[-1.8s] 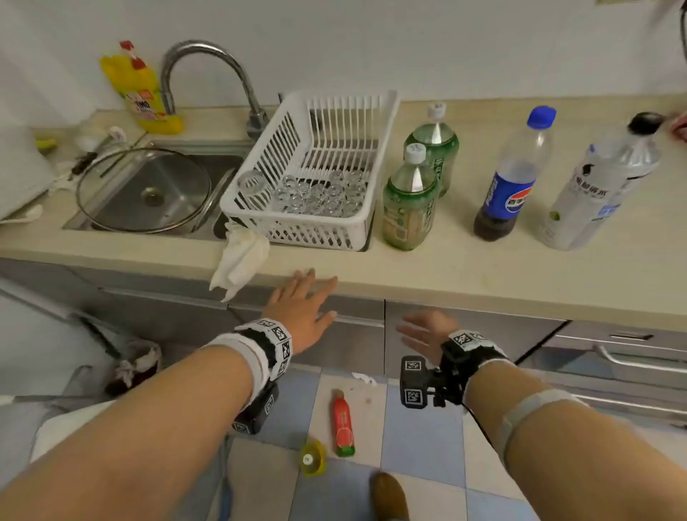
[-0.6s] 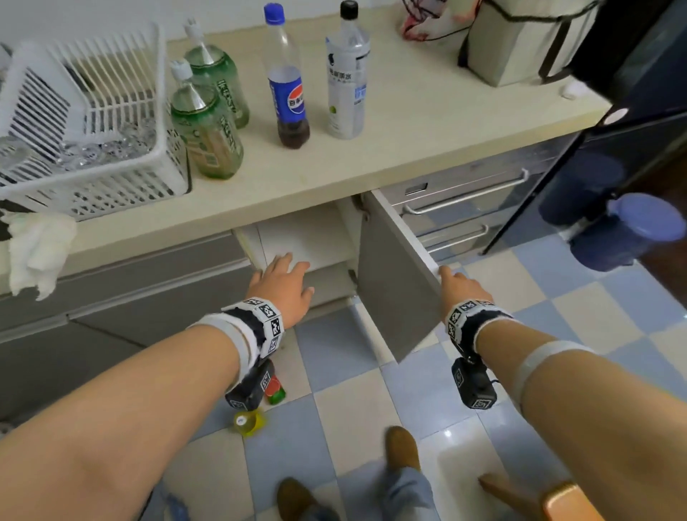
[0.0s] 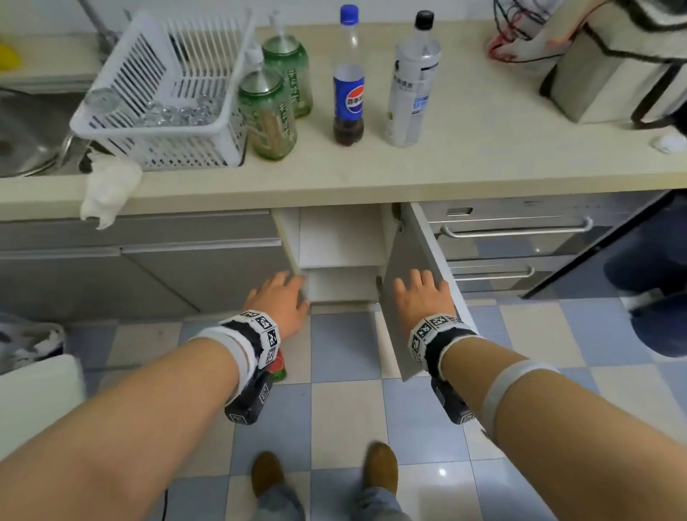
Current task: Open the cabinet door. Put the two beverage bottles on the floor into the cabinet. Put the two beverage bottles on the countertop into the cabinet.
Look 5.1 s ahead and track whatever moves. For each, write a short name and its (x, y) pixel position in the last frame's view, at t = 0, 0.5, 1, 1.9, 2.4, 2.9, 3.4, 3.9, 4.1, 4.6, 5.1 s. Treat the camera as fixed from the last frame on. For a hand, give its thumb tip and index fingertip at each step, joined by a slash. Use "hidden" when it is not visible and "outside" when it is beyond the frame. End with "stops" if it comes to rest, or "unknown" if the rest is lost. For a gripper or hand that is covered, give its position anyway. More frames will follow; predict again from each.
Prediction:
yellow drink bottle with white cap: (247, 385) (247, 385) (247, 385) (235, 354) (273, 300) (327, 248) (341, 223) (345, 211) (335, 213) (335, 213) hidden
red drink bottle with gold cap: (277, 365) (277, 365) (277, 365) (282, 336) (348, 301) (365, 253) (369, 219) (371, 208) (356, 214) stops
left hand: (306, 300)/(302, 275) (197, 389)/(191, 368) (247, 405)/(233, 375) (249, 370)/(235, 345) (289, 328)/(285, 288) (343, 262)/(332, 233) (355, 228)/(339, 206) (356, 227)/(342, 201) (342, 245)/(338, 225) (299, 153)/(295, 143) (362, 97)/(324, 52)
right hand: (413, 323)/(403, 285) (281, 356)/(283, 346) (269, 371)/(283, 356) (273, 350)/(288, 335) (334, 317)/(358, 313) (350, 267)/(375, 258) (357, 231)/(377, 222) (368, 227)/(381, 220) (355, 247)/(356, 242) (329, 160)/(336, 146) (403, 94)/(451, 82)

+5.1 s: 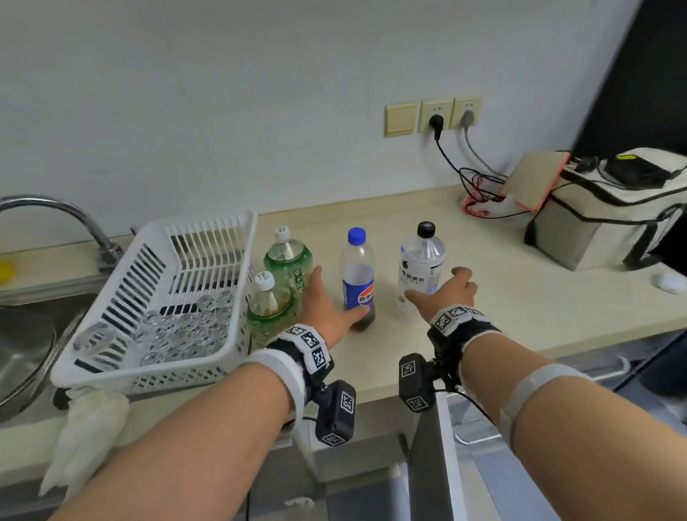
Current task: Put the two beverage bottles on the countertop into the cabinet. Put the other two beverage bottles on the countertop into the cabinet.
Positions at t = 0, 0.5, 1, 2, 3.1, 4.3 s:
Pepsi bottle with blue cap: (357, 281) (351, 283) (364, 359) (350, 415) stops
clear bottle with white label and black cap: (420, 269) (413, 276) (422, 370) (394, 412) (378, 400) (378, 400)
left hand: (368, 308)/(320, 266) (369, 292)/(347, 274) (365, 401)/(343, 363) (351, 437)/(342, 417) (326, 439)/(329, 444) (297, 326)/(255, 299)
right hand: (407, 295)/(450, 275) (398, 287)/(431, 274) (374, 401)/(429, 380) (367, 426)/(397, 413) (354, 447)/(358, 456) (261, 273)/(285, 240)

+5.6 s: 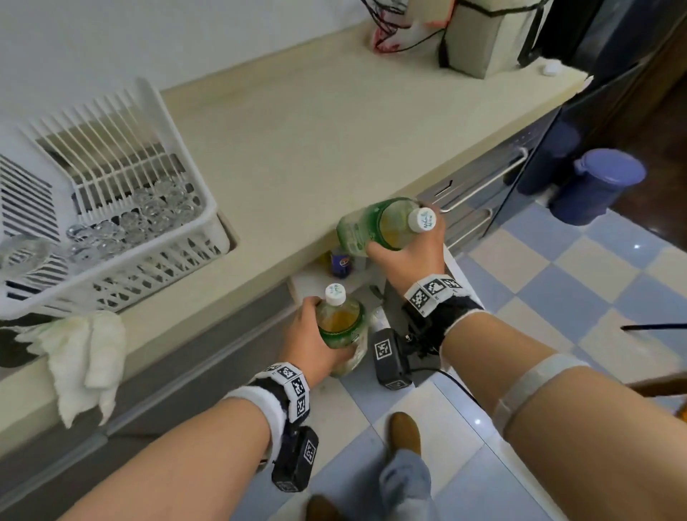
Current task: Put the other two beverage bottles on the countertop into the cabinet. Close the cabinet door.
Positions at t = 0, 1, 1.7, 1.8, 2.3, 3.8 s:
grey cabinet door: (413, 328) (413, 328) (413, 328) (413, 328) (413, 328) (397, 260)
green tea bottle with white cap: (341, 325) (329, 277) (309, 275) (309, 275) (309, 275) hidden
green tea bottle with white cap: (384, 227) (394, 295) (353, 287) (337, 288) (304, 284) (326, 277)
left hand: (361, 347)/(328, 301) (344, 288)/(316, 280) (328, 300)/(303, 294) (330, 314)/(315, 308) (318, 331)/(316, 329) (293, 333)/(295, 338)
right hand: (369, 243)/(412, 208) (382, 307)/(391, 271) (357, 303)/(349, 268) (346, 303)/(335, 269) (316, 294)/(308, 267) (346, 306)/(355, 313)

